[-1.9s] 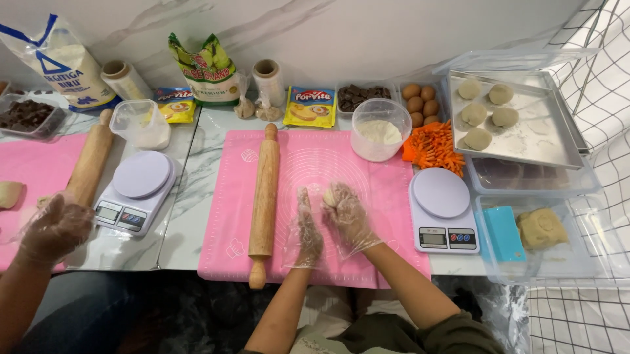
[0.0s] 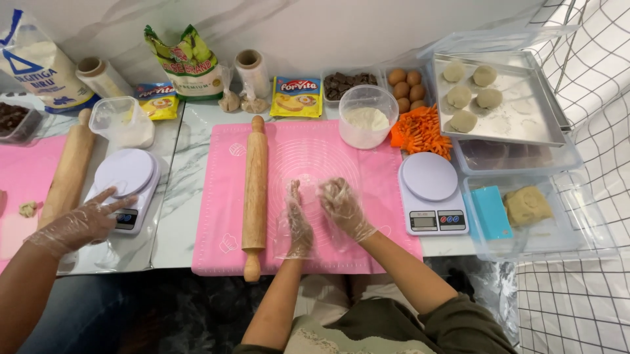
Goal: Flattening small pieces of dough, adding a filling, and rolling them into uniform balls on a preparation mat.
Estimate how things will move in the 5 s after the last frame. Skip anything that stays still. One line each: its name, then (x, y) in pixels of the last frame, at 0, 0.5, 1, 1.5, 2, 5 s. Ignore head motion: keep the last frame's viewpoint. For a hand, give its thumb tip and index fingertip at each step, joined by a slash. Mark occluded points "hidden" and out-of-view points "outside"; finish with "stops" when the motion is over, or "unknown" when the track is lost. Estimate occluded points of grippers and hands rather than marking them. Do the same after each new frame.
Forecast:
left hand: (292, 212)/(296, 181) (295, 210)/(297, 184) (294, 204)/(296, 181) (302, 202)/(298, 181) (303, 202)/(303, 183) (286, 200)/(284, 179)
right hand: (319, 198)/(321, 193) (317, 195)/(320, 184) (321, 195)/(314, 174) (310, 209)/(301, 194) (313, 212)/(309, 187) (341, 186)/(336, 171)

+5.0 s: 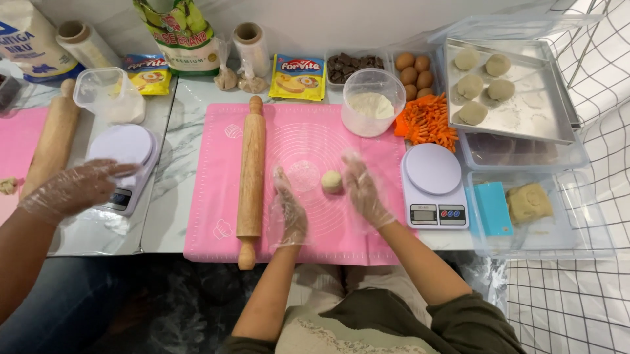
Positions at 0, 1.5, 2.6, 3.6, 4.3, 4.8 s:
left hand: (285, 188)/(284, 165) (291, 205)/(302, 172) (298, 187)/(295, 164) (304, 195)/(303, 174) (300, 201)/(299, 174) (287, 183)/(298, 159)
right hand: (343, 175)/(339, 160) (360, 152)/(338, 144) (349, 150)/(329, 145) (367, 155)/(343, 144) (354, 160)/(338, 153) (333, 165)/(333, 151)

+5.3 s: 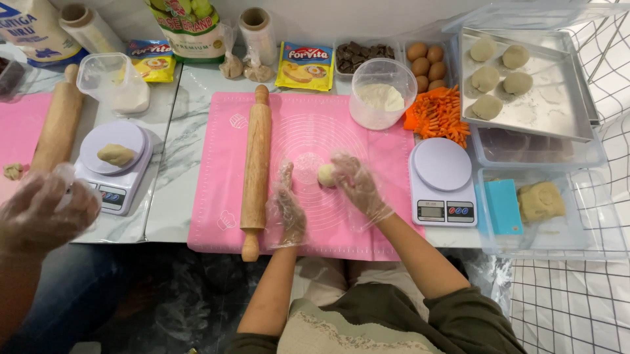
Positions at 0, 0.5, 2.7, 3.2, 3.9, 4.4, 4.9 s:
small round dough ball: (328, 175) hidden hidden (340, 172) (348, 161) (341, 172) (342, 173)
left hand: (278, 185)/(289, 163) (294, 183)/(287, 168) (283, 186)/(285, 162) (318, 178)/(330, 159) (303, 191)/(311, 167) (310, 191)/(314, 164) (306, 180)/(326, 160)
right hand: (332, 177)/(328, 161) (309, 187)/(308, 172) (312, 196)/(312, 176) (352, 154)/(345, 143) (349, 154)/(345, 150) (344, 176)/(341, 156) (355, 163)/(357, 148)

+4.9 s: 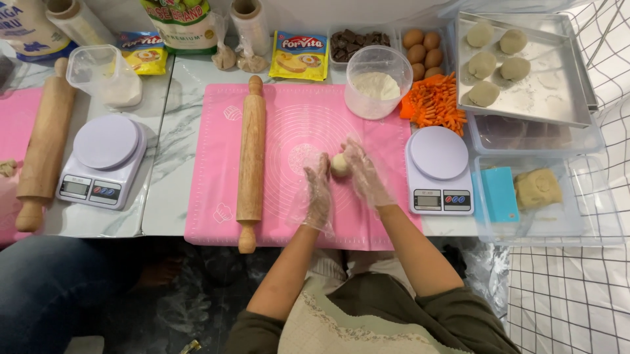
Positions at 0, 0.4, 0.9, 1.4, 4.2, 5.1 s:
small round dough ball: (340, 164) (340, 171) (348, 175) (350, 174) (547, 91) (547, 91)
left hand: (303, 172)/(323, 152) (332, 167)/(333, 158) (331, 167)/(334, 165) (311, 172)/(325, 151) (304, 167)/(317, 155) (302, 169)/(316, 157)
right hand: (352, 154)/(354, 138) (332, 187)/(333, 158) (340, 188)/(341, 163) (371, 163)/(357, 148) (473, 182)/(507, 161) (517, 178)/(541, 166)

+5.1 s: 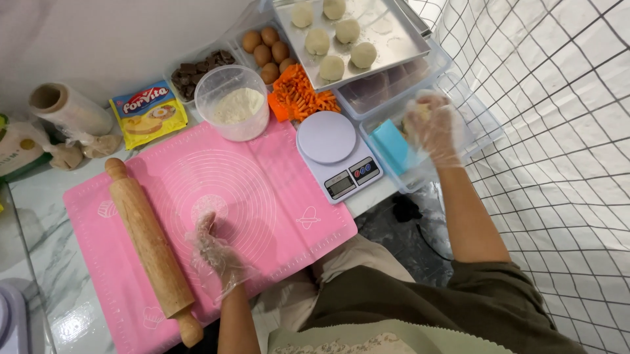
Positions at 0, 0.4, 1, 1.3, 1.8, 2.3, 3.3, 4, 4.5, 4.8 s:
large yellowish dough lump: (417, 120) (421, 123) (419, 125) (421, 121) (435, 109) (255, 206) (241, 214) (241, 208) (244, 203) (245, 204)
blue plastic dough scraper: (393, 146) (393, 146) (393, 146) (393, 146) (393, 146) (393, 146) (391, 144) (247, 182) (230, 189) (240, 181)
left hand: (199, 237)/(209, 216) (199, 235)/(211, 215) (200, 234)/(215, 215) (198, 232)/(214, 213) (202, 231)/(217, 213) (182, 241)/(198, 226) (206, 249)/(207, 238) (232, 210)/(220, 203) (240, 199)/(229, 195) (242, 198)/(229, 194)
right hand: (396, 130)/(409, 111) (414, 127)/(432, 110) (412, 132)/(426, 117) (417, 119)/(422, 109) (443, 95)/(446, 93) (254, 193)/(260, 182) (400, 137)/(404, 136) (254, 179)/(250, 159) (233, 191)/(220, 161) (241, 183)/(241, 158)

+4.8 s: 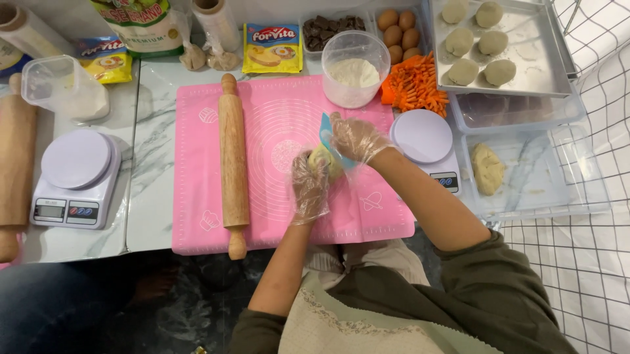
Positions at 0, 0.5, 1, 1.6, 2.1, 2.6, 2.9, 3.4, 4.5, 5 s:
large yellowish dough lump: (325, 162) (321, 163) (314, 160) (312, 161) (323, 162) (318, 165) (311, 161) (317, 164) stops
blue plastic dough scraper: (331, 141) (327, 147) (321, 147) (317, 144) (346, 143) (322, 150) (315, 148) (328, 147) (358, 134) (358, 134)
small yellowish dough piece: hidden hidden hidden hidden hidden hidden hidden hidden (339, 161) (366, 154)
left hand: (324, 156)/(313, 148) (325, 155)/(315, 148) (324, 155)/(316, 149) (325, 158)/(318, 150) (318, 160)/(312, 153) (319, 158)/(313, 153) (317, 160)/(313, 155) (315, 160)/(309, 156) (308, 164)/(300, 159) (309, 164)/(300, 158)
right hand: (329, 143)/(337, 121) (330, 139)/(332, 130) (321, 143)/(331, 152) (321, 157)/(324, 154) (346, 141)/(356, 125) (326, 152)/(331, 136) (321, 145)/(326, 145) (328, 147)/(334, 138) (335, 170)/(331, 144) (356, 160)/(353, 142)

